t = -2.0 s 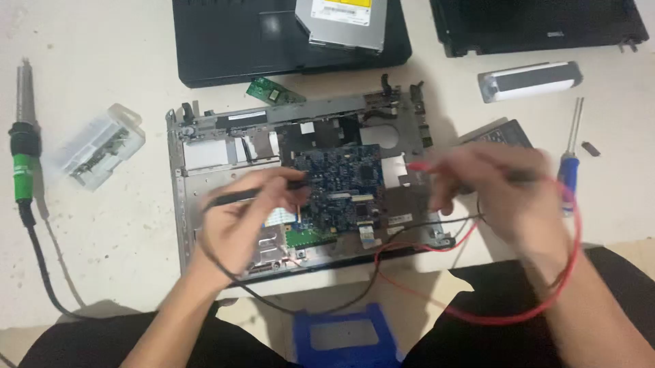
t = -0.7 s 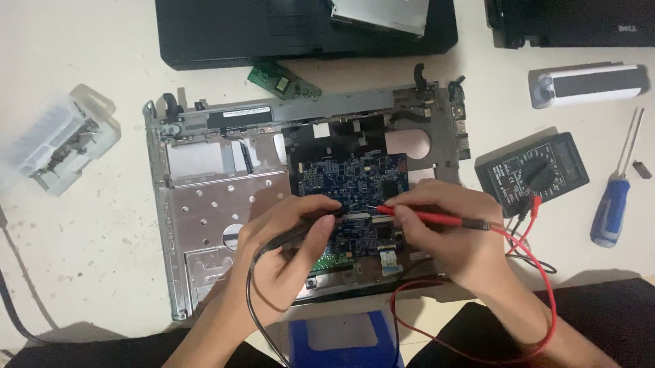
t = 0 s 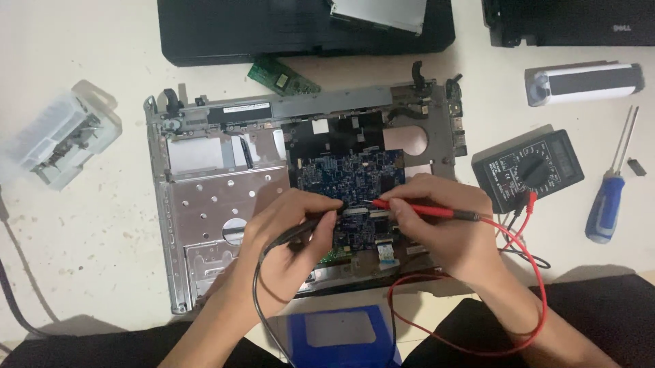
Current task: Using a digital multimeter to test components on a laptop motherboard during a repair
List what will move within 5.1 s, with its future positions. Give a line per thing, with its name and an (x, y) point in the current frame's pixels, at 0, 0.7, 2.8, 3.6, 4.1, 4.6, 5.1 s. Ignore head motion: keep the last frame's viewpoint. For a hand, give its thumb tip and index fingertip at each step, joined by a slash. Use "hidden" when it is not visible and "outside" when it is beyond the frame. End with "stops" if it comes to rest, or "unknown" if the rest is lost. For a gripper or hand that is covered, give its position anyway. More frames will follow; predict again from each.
red multimeter probe with lead: (422, 210) (424, 213) hidden (444, 204) (407, 198) stops
black multimeter probe with lead: (307, 224) (312, 226) (311, 222) (296, 223) (296, 214) stops
left hand: (329, 216)/(338, 207) (338, 217)/(348, 208) (335, 212)/(341, 205) (320, 212)/(329, 202) (316, 204)/(325, 191) stops
right hand: (394, 201)/(383, 202) (393, 203)/(383, 202) outside/(360, 365) (412, 205)/(394, 191) (376, 192)/(363, 179) stops

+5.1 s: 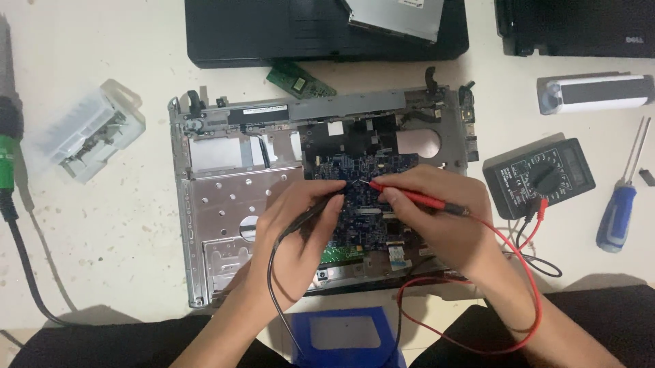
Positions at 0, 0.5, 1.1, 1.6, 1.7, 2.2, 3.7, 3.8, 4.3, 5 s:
red multimeter probe with lead: (418, 198) (418, 196) (420, 196) (422, 200) (421, 201) (417, 210) (438, 180) (438, 181) (435, 182) (448, 173)
black multimeter probe with lead: (312, 211) (311, 211) (311, 211) (287, 217) (286, 220) (290, 215) (323, 232) (323, 232) (323, 230) (327, 227)
left hand: (335, 201)/(343, 187) (335, 200)/(343, 187) (334, 201)/(341, 188) (309, 203)/(319, 196) (308, 204)/(319, 200) (310, 200)/(319, 203) (348, 220)/(352, 198) stops
right hand: (389, 190)/(376, 181) (393, 187)/(378, 179) (392, 188)/(378, 179) (397, 186)/(378, 182) (397, 188)/(378, 184) (387, 201)/(375, 195) (428, 174)/(398, 183) (426, 176)/(398, 181) (423, 177)/(394, 183) (437, 169)/(411, 172)

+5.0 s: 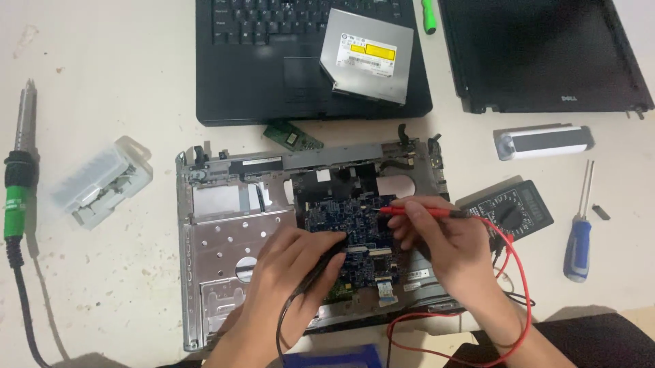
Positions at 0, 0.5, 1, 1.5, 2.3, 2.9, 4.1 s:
red multimeter probe with lead: (425, 212) (427, 212) (439, 204) (411, 236) (414, 233) hidden (424, 227)
black multimeter probe with lead: (320, 263) (322, 261) (324, 262) (273, 255) (240, 229) (277, 246) (294, 254)
left hand: (340, 254)/(342, 236) (341, 254)/(343, 237) (341, 255)/(345, 237) (275, 238)/(302, 226) (257, 231)/(280, 223) (279, 241)/(307, 264) (313, 248)/(325, 240)
right hand: (415, 208)/(393, 211) (415, 207)/(391, 213) (426, 199)/(404, 211) (400, 229)/(379, 234) (405, 227)/(384, 231) (392, 250)/(376, 259) (419, 216)/(393, 219)

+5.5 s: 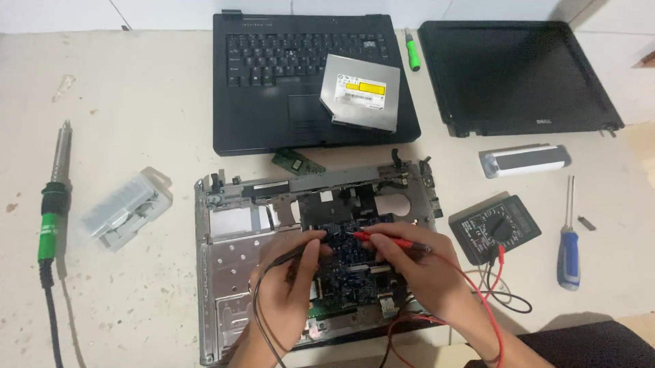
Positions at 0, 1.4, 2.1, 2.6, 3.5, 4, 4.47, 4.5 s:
red multimeter probe with lead: (393, 241) (431, 220) (422, 224) (419, 224) (412, 229) (408, 230) (415, 235) (413, 235)
right hand: (378, 237)/(364, 232) (419, 211)/(401, 217) (411, 213)/(396, 220) (408, 215)/(392, 222) (398, 221)/(385, 222) (396, 223)/(384, 225) (402, 225)/(387, 232) (401, 226)/(386, 234)

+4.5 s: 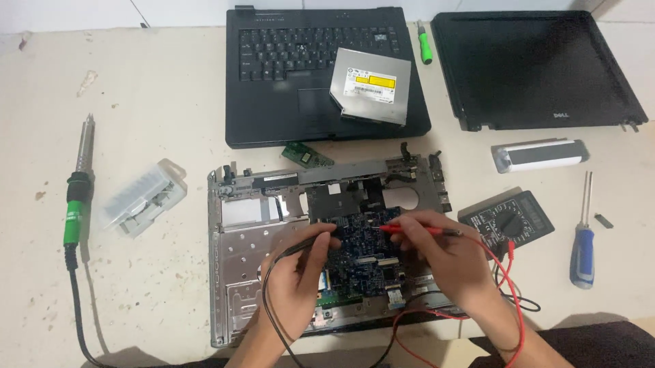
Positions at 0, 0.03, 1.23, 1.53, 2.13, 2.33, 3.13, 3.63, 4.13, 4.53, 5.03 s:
red multimeter probe with lead: (421, 230) (419, 230) (390, 252) (391, 252) (408, 249) (409, 248) (409, 249) (408, 249) (395, 262) (391, 263) (389, 267)
black multimeter probe with lead: (309, 241) (309, 242) (306, 247) (306, 248) (311, 251) (317, 257) (320, 256) (309, 251) stops
left hand: (321, 239)/(336, 233) (322, 239)/(337, 234) (318, 246)/(330, 244) (318, 245)/(331, 245) (325, 249)/(338, 253) (334, 251)/(345, 245) (337, 250)/(347, 246) (324, 249)/(337, 253) (326, 251)/(337, 258) (325, 251)/(335, 257) (324, 249)/(325, 276)
right hand: (408, 220)/(393, 227) (406, 221)/(391, 229) (375, 249)/(362, 244) (376, 248)/(364, 244) (393, 243)/(381, 247) (393, 243)/(382, 247) (393, 244)/(384, 251) (392, 244)/(381, 248) (377, 257)/(366, 256) (374, 259)/(361, 257) (374, 264)/(360, 257)

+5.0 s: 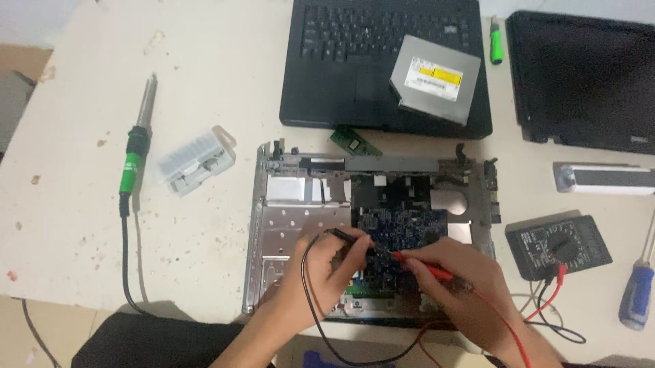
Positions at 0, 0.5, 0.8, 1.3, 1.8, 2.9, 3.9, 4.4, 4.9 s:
red multimeter probe with lead: (430, 269) (429, 272) (433, 271) (436, 274) (438, 279) (456, 262) (461, 259) stops
black multimeter probe with lead: (351, 239) (348, 236) (349, 237) (361, 250) (361, 249) (361, 253) (366, 254) (365, 256) (375, 257)
left hand: (368, 239)/(363, 266) (365, 236)/(362, 262) (365, 238)/(370, 255) (378, 250)/(372, 274) (379, 250)/(377, 266) (382, 251)/(392, 246) (387, 252)/(396, 250) (387, 253)/(397, 248) (393, 257)/(401, 247)
right hand: (415, 263)/(400, 254) (412, 263)/(398, 260) (415, 262)/(400, 259) (417, 265)/(407, 269) (420, 269)/(410, 274) (437, 252)/(425, 253) (443, 250)/(429, 250) stops

